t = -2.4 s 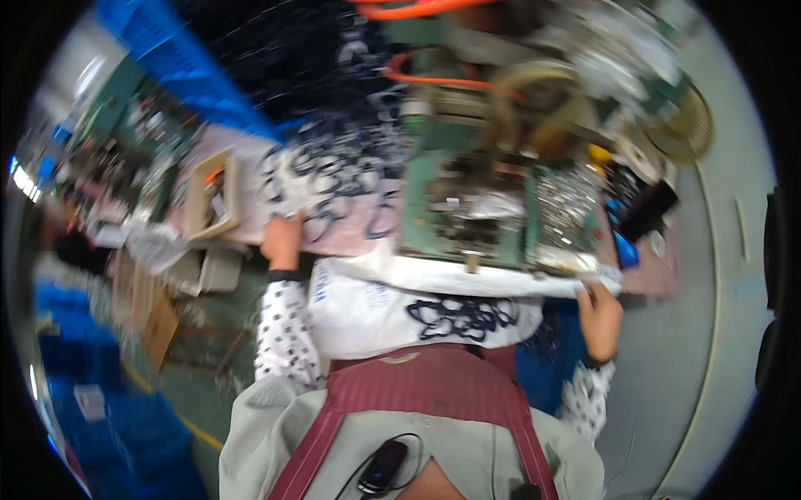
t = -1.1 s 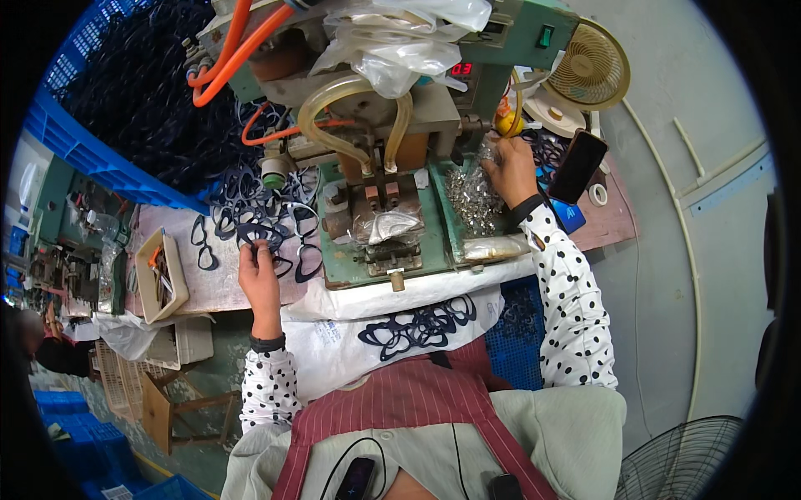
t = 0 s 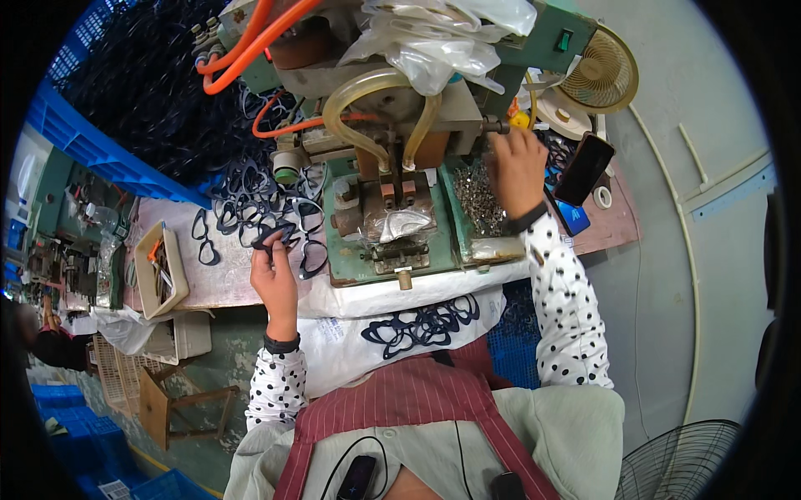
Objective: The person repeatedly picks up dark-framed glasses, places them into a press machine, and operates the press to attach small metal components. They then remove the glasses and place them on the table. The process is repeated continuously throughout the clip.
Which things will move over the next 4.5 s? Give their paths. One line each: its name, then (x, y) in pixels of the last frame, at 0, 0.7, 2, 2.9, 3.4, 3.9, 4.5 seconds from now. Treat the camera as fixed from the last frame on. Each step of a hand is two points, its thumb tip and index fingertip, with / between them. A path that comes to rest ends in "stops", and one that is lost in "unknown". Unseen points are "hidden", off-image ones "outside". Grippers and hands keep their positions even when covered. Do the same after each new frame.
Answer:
dark blue heart-shaped glasses frame: (274, 235) (412, 290) (432, 282) (432, 282) hidden hidden hidden
dark blue heart-shaped glasses frame: hidden hidden hidden (308, 231) (397, 293) (428, 282) (430, 283)
left hand: (276, 245)/(279, 236) (412, 297)/(430, 286) (301, 180)/(312, 163) (317, 222)/(313, 209) (410, 300)/(413, 280) (434, 298)/(446, 275) (341, 274)/(341, 267)
right hand: (491, 159)/(489, 143) (494, 220)/(504, 201) (515, 201)/(516, 197) (426, 221)/(438, 189) (405, 213)/(431, 173) (502, 210)/(510, 200) (506, 207)/(507, 204)

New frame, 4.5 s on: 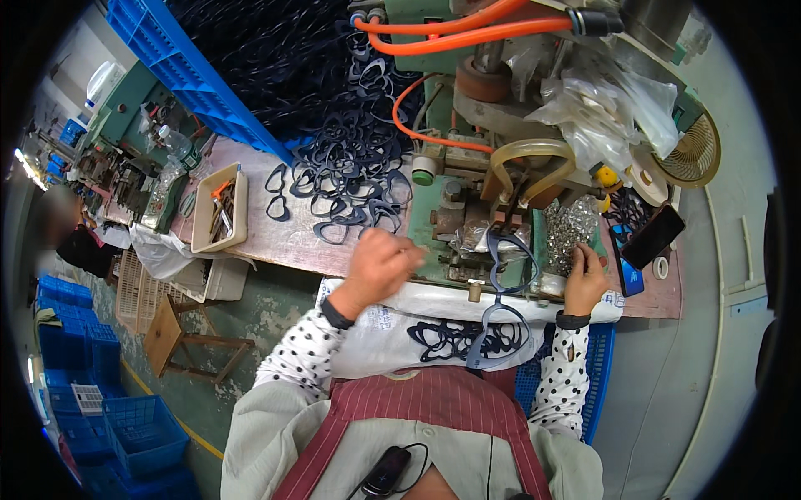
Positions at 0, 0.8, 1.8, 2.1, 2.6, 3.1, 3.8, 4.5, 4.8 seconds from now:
dark blue heart-shaped glasses frame: hidden (401, 235) (501, 301) (499, 301) (504, 301) (504, 301) (504, 301) hidden hidden
dark blue heart-shaped glasses frame: hidden hidden hidden hidden hidden hidden (423, 250) (497, 301) (497, 304)
left hand: (414, 268)/(417, 262) (415, 234)/(425, 228) (495, 315)/(528, 313) (494, 314)/(527, 311) (370, 133)/(350, 123) (383, 194)/(383, 180) (435, 256)/(453, 238) (495, 313)/(519, 303) (498, 312)/(521, 301)
right hand: (577, 250)/(579, 247) (542, 231)/(546, 215) (583, 240)/(594, 230) (566, 253)/(570, 249) (579, 250)/(582, 244) (578, 247)/(580, 242) (507, 241)/(531, 215) (573, 251)/(582, 239) (564, 252)/(571, 248)

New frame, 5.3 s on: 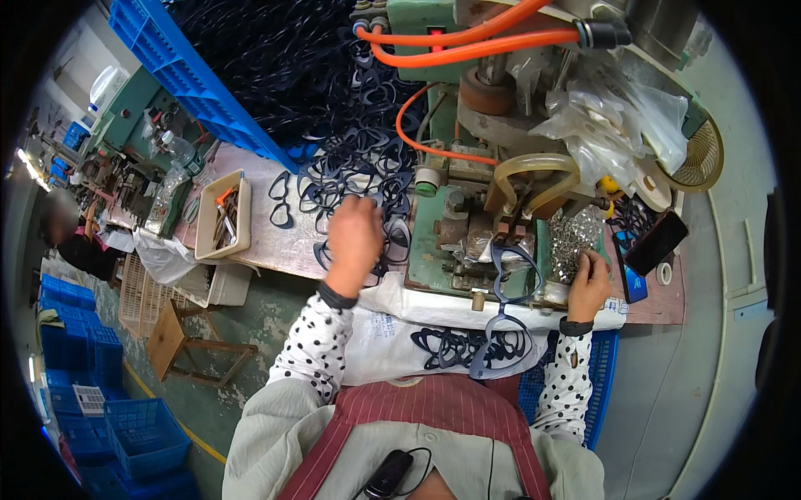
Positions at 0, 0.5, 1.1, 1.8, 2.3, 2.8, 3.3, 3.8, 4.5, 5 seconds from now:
dark blue heart-shaped glasses frame: hidden hidden (361, 195) (394, 179) (504, 310) (504, 312) (506, 309) (506, 309) (506, 309) hidden
dark blue heart-shaped glasses frame: hidden hidden hidden hidden hidden hidden hidden (339, 225) (416, 258) (504, 311)
left hand: (376, 214)/(373, 207) (390, 242)/(382, 237) (357, 188)/(365, 198) (427, 190)/(432, 162) (507, 333)/(524, 312) (509, 328)/(526, 313) (347, 236)/(344, 227) (352, 225)/(340, 215) (435, 259)/(451, 241) (509, 326)/(532, 313)
right hand: (586, 256)/(586, 253) (581, 254)/(583, 248) (516, 252)/(540, 224) (505, 241)/(539, 207) (591, 241)/(605, 229) (573, 257)/(577, 257) (585, 256)/(586, 250) (568, 245)/(569, 232) (507, 239)/(529, 213) (586, 245)/(595, 232)

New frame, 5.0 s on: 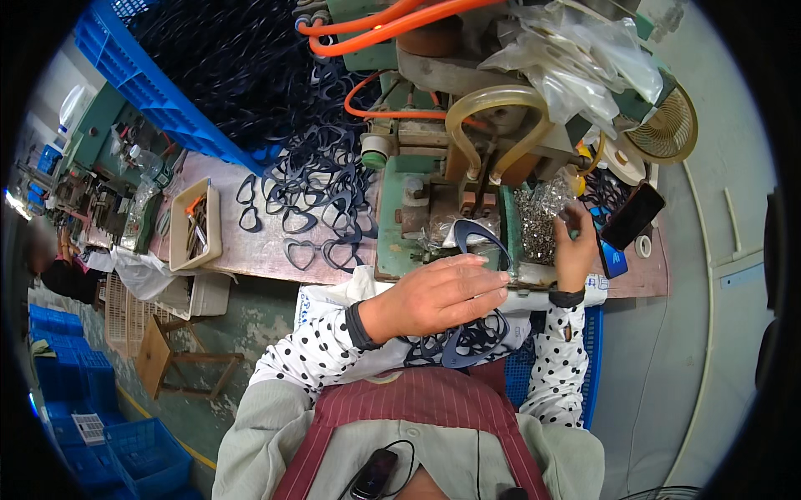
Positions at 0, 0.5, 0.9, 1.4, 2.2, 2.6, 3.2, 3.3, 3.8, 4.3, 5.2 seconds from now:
dark blue heart-shaped glasses frame: hidden hidden hidden hidden (370, 229) (475, 297) (479, 295) (477, 294) (477, 294) (477, 294) hidden
dark blue heart-shaped glasses frame: hidden hidden hidden hidden hidden hidden hidden hidden hidden (297, 228) (363, 147)
left hand: (481, 310)/(503, 294) (482, 310)/(500, 293) (338, 196)/(340, 194) (319, 195)/(310, 190) (376, 227)/(381, 207) (475, 309)/(495, 295) (475, 318)/(496, 300) (453, 312)/(464, 289) (369, 154)/(361, 154) (286, 224)/(296, 232) (375, 164)/(384, 159)
right hand: (558, 221)/(566, 207) (543, 232)/(547, 234) (562, 230)/(563, 229) (554, 231)/(554, 225) (469, 223)/(497, 192) (547, 211)/(564, 188) (550, 231)/(553, 232) (552, 230)/(555, 232) (548, 230)/(551, 230) (555, 223)/(555, 216) (470, 222)/(500, 200)

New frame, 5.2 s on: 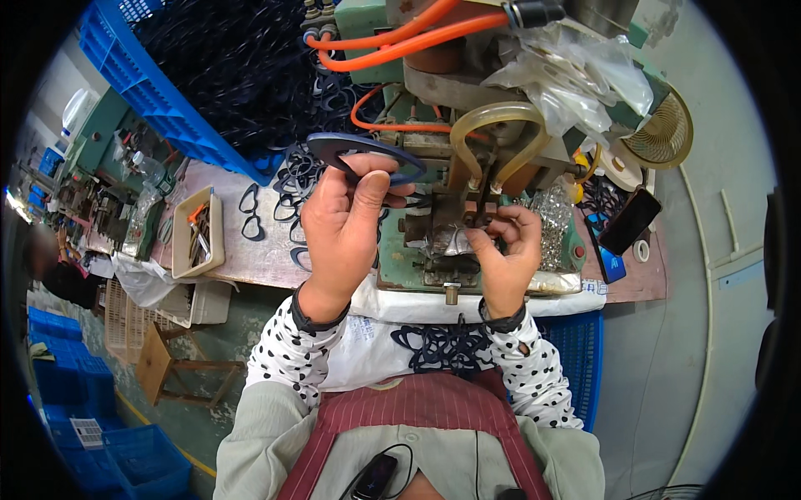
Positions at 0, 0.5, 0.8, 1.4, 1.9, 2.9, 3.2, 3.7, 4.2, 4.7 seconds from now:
dark blue heart-shaped glasses frame: (365, 157) (476, 301) (473, 301) (483, 300) (483, 300) hidden hidden hidden hidden hidden
dark blue heart-shaped glasses frame: hidden hidden hidden hidden hidden (472, 329) (474, 304) stops
left hand: (379, 174)/(387, 169) (483, 318)/(498, 296) (480, 317)/(497, 296) (325, 177)/(329, 167) (318, 187)/(311, 190) (477, 333)/(495, 328) (472, 315)/(500, 308) (475, 317)/(499, 307) (326, 203)/(332, 190) (312, 171)/(309, 166)
right hand: (469, 230)/(498, 209) (557, 224)/(567, 212) (544, 254)/(553, 250) (555, 239)/(555, 232) (552, 237)/(553, 232) (475, 230)/(503, 197) (559, 236)/(567, 225) (553, 239)/(552, 239) (555, 241)/(554, 238) (545, 233)/(544, 222)

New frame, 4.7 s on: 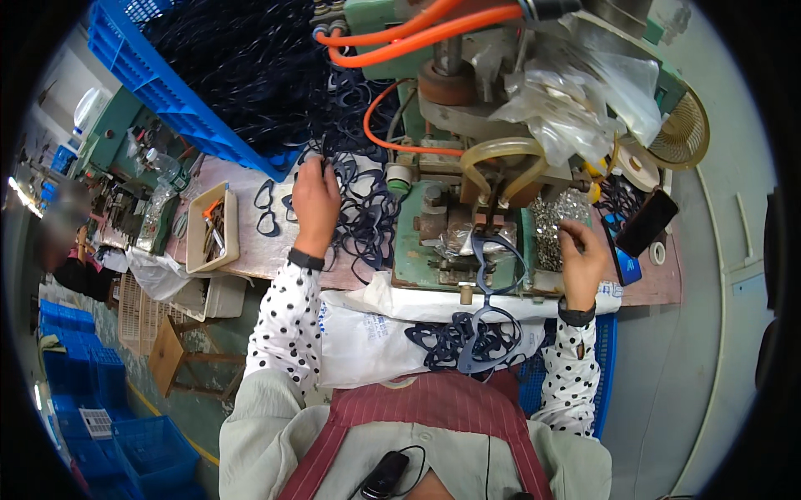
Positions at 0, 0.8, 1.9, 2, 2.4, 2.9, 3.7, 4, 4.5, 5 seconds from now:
dark blue heart-shaped glasses frame: (318, 160) (485, 326) (493, 301) (493, 301) (493, 301) (493, 301) hidden hidden hidden hidden
dark blue heart-shaped glasses frame: hidden hidden hidden hidden (369, 236) (314, 196) (487, 301) stops
left hand: (329, 167)/(325, 162) (487, 332)/(509, 326) (361, 238)/(355, 237) (358, 240)/(353, 240) (375, 234)/(370, 230) (320, 195)/(324, 193) (486, 280)/(509, 272) (483, 279)/(501, 272) (417, 279)/(417, 267) (368, 218)/(363, 212)
right hand: (563, 233)/(562, 222) (488, 231)/(516, 201) (571, 241)/(571, 238) (571, 241)/(571, 238) (561, 237)/(562, 230) (501, 243)/(515, 214) (570, 228)/(582, 211) (561, 250)/(570, 242) (574, 242)/(576, 239) (568, 236)/(569, 230)

